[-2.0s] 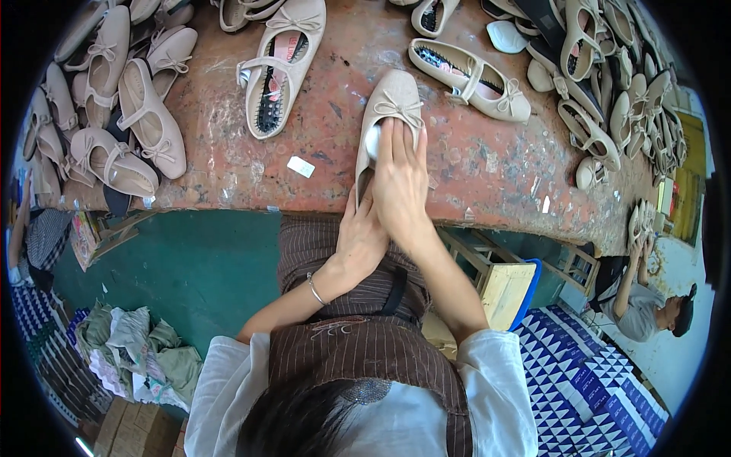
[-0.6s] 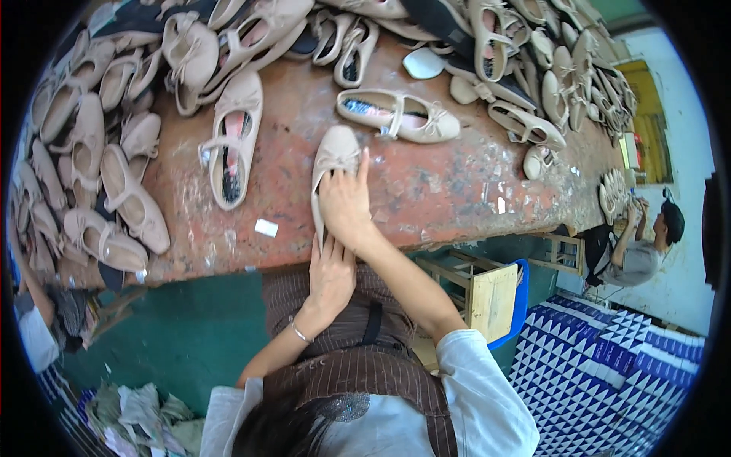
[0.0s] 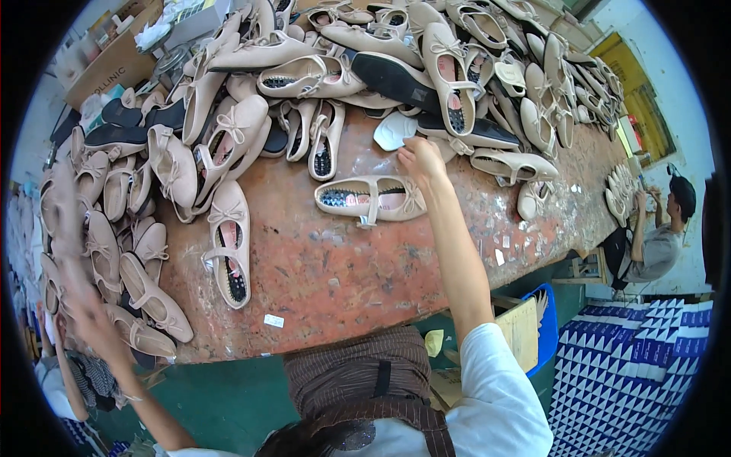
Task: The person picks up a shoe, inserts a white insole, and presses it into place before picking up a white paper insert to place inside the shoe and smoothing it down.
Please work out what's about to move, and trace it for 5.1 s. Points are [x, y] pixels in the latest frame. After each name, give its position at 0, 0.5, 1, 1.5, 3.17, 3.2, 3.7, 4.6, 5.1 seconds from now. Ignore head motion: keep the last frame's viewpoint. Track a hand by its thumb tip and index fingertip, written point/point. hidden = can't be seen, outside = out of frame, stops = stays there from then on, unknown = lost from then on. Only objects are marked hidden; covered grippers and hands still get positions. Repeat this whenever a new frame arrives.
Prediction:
beige ballet flat with strap: [230, 242] [228, 233] [324, 317] [317, 316] [331, 283] [332, 279] [334, 269] [335, 268] [331, 263]
white and beige insole: [395, 130] [418, 151] [436, 301] [385, 321] [330, 285] [332, 281] [337, 293] hidden hidden
left hand: [97, 296]/[86, 288] [251, 267]/[240, 263] [305, 340]/[309, 337] [288, 324]/[258, 305] [285, 302]/[282, 298] [291, 306]/[288, 302] [362, 339]/[349, 313] [356, 341]/[349, 319] [354, 334]/[343, 313]
right hand: [408, 138]/[409, 133] [426, 158]/[420, 155] [452, 294]/[417, 258] [381, 328]/[368, 303] [342, 294]/[328, 287] [347, 283]/[335, 271] [349, 317]/[340, 290] [334, 283]/[331, 258] [331, 273]/[333, 266]

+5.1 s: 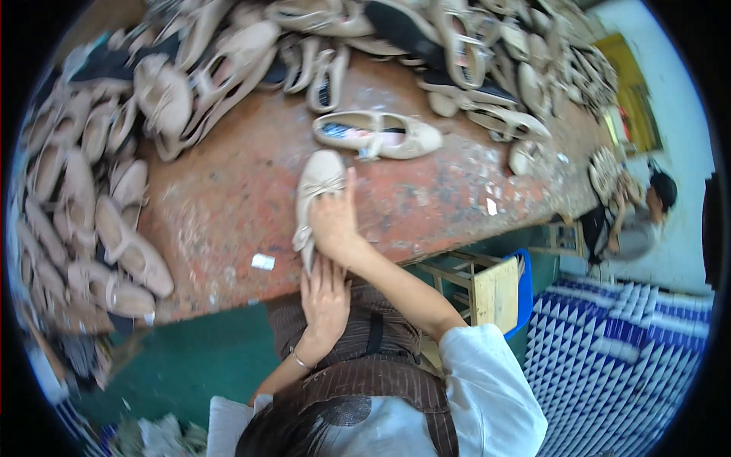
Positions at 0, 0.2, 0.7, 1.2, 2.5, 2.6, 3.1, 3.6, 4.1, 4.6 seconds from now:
white and beige insole: hidden hidden hidden hidden outside outside outside [364, 28] [427, 47] [360, 312]
beige ballet flat with strap: [459, 43] [459, 43] [459, 43] [459, 43] [403, 126] [410, 131] [403, 130] [418, 120] stops
beige flat with black sole: [405, 32] [405, 32] [405, 32] [405, 32] [340, 96] [343, 98] hidden hidden hidden hidden
beige flat with black sole: hidden [460, 89] [460, 89] [473, 96] [374, 155] [376, 157] [380, 159] [385, 160] [390, 162] [390, 162]
bunch of beige ballet flats: hidden hidden outside outside [375, 34] [375, 35] [315, 40] [301, 63] stops
left hand: [344, 280]/[332, 258] [330, 263]/[317, 245] unknown
right hand: [317, 217]/[319, 210] [311, 225]/[302, 212] [470, 111]/[487, 110] [463, 103]/[505, 111] [414, 53]/[450, 32] [422, 56]/[445, 37] [355, 96]/[354, 76] [359, 63]/[342, 42] [438, 58]/[438, 58] [376, 329]/[368, 312]

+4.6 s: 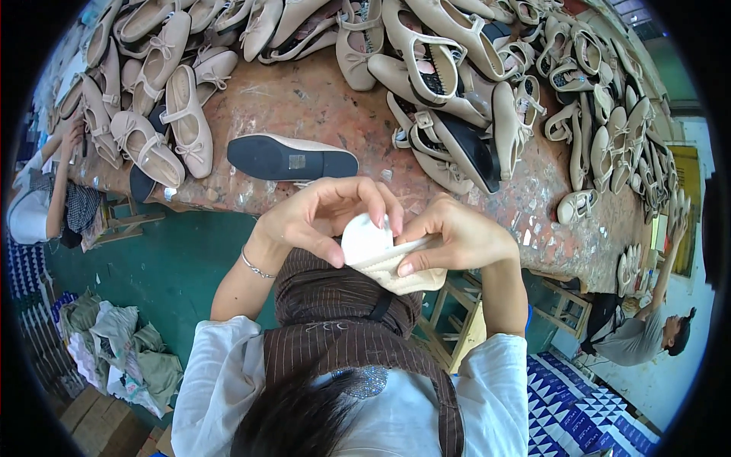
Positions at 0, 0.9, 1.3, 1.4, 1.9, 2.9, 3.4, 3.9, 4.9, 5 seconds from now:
beige ballet flat with strap: [291, 159] [291, 159] [265, 95] [268, 101] stops
beige ballet flat with strap: outside outside outside outside [388, 78] [327, 199] [324, 197] [327, 197] [353, 193] [351, 191]
white and beige insole: [388, 256] [398, 247] [408, 239] [406, 237] [404, 274] [337, 203] [337, 204] [341, 203] [365, 183] [360, 198]
left hand: [344, 268]/[374, 228] [297, 175]/[303, 178] [255, 119]/[250, 95] [275, 54]/[261, 31] [318, 121]/[312, 112] [295, 207]/[273, 181] [297, 201]/[279, 182] [287, 195]/[281, 190] [323, 243]/[311, 246] [338, 257]/[327, 256]
right hand: [400, 274]/[397, 258] [388, 212]/[380, 206] [402, 211]/[395, 202] [410, 207]/[399, 199] [420, 245]/[392, 247] [317, 204]/[308, 197] [309, 203]/[304, 198] [315, 212]/[304, 200] [356, 161]/[377, 128] [362, 198]/[369, 173]

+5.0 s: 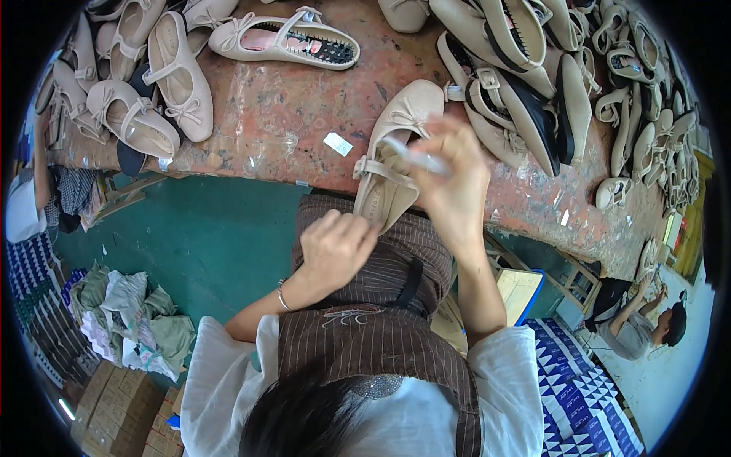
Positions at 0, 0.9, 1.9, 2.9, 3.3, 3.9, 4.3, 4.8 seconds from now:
beige ballet flat with strap: [395, 154] [398, 139] hidden hidden hidden hidden hidden hidden
white and beige insole: [402, 160] [399, 139] hidden hidden hidden hidden hidden hidden
large cardboard box of insoles: hidden hidden hidden [436, 392] [419, 378] [432, 398] [431, 395] [431, 392]
bunch of white and beige insoles: hidden hidden hidden [444, 384] [444, 384] [444, 384] [444, 384] [441, 353]
left hand: [372, 228]/[359, 227] [398, 227]/[399, 199] [139, 74]/[138, 53] [576, 123]/[615, 126] [516, 286]/[527, 302] [399, 350]/[401, 350] [390, 347]/[394, 346] [387, 347]/[393, 345]
right hand: [410, 164]/[421, 135] [395, 165]/[414, 130] [493, 201]/[491, 166] [438, 349]/[442, 355] [407, 338]/[402, 337] [391, 372]/[389, 367] [422, 340]/[412, 355] [429, 303]/[420, 327]

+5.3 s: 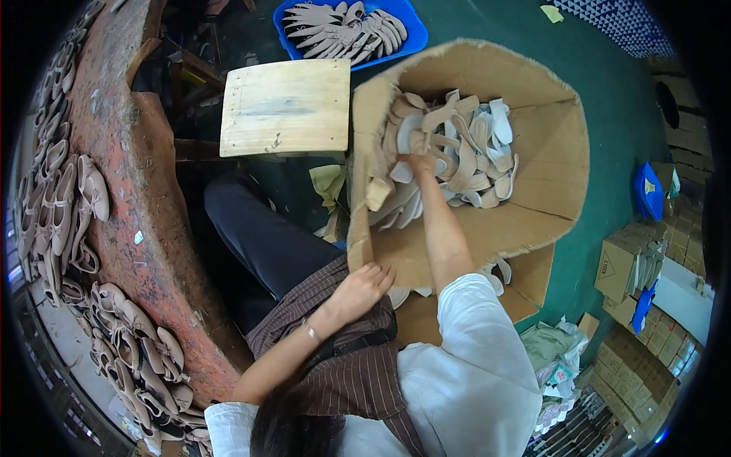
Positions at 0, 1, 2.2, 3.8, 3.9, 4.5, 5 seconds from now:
large cardboard box of insoles: [466, 160] [188, 442] stops
bunch of white and beige insoles: [417, 154] [374, 13] [92, 298] stops
beige ballet flat with strap: hidden hidden [153, 418] [237, 401] [237, 402] [242, 400] [242, 394]
left hand: [379, 291]/[391, 272] [237, 376]/[221, 372] [168, 400]/[158, 406] [267, 398]/[261, 407] [267, 398]/[261, 407] [261, 398]/[264, 400] [264, 401]/[265, 400]
right hand: [399, 158]/[417, 152] [416, 21]/outside [44, 249]/[33, 247] [246, 391]/[245, 398] [246, 392]/[246, 398] [253, 386]/[255, 390] [259, 390]/[259, 393]

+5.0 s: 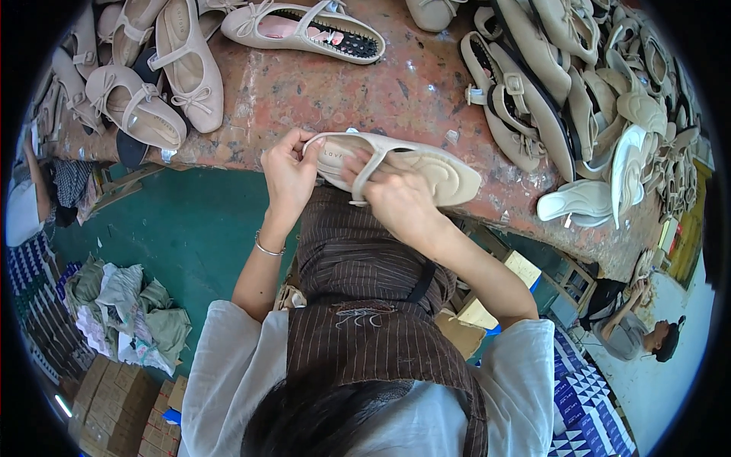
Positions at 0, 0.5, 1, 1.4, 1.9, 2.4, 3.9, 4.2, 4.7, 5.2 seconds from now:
beige ballet flat with strap: [386, 168] [393, 129] [403, 115] [405, 112] [410, 109] [396, 96] hidden hidden hidden hidden
white and beige insole: [397, 169] [395, 121] [387, 126] hidden hidden hidden hidden hidden hidden hidden
beige ballet flat with strap: [579, 112] [579, 112] [579, 112] [579, 112] [579, 112] [579, 112] [579, 112] [596, 97] [373, 140] [367, 145]
white and beige insole: hidden hidden hidden hidden hidden hidden [670, 252] [612, 233] [490, 195] [395, 145]
left hand: [317, 140]/[315, 140] [357, 191]/[342, 179] [387, 213]/[392, 179] [401, 206]/[404, 181] [394, 200]/[402, 180] [394, 186]/[394, 161] [587, 159]/[596, 141] [600, 109]/[591, 94] [306, 168]/[311, 154] [327, 167]/[288, 127]
right hand: [370, 191]/[354, 172] [405, 98]/[445, 56] [392, 135]/[396, 105] [407, 118]/[408, 102] [399, 115]/[401, 103] [377, 101]/[379, 92] [660, 289]/[678, 258] [613, 223]/[608, 200] [477, 207]/[486, 170] [373, 159]/[364, 153]

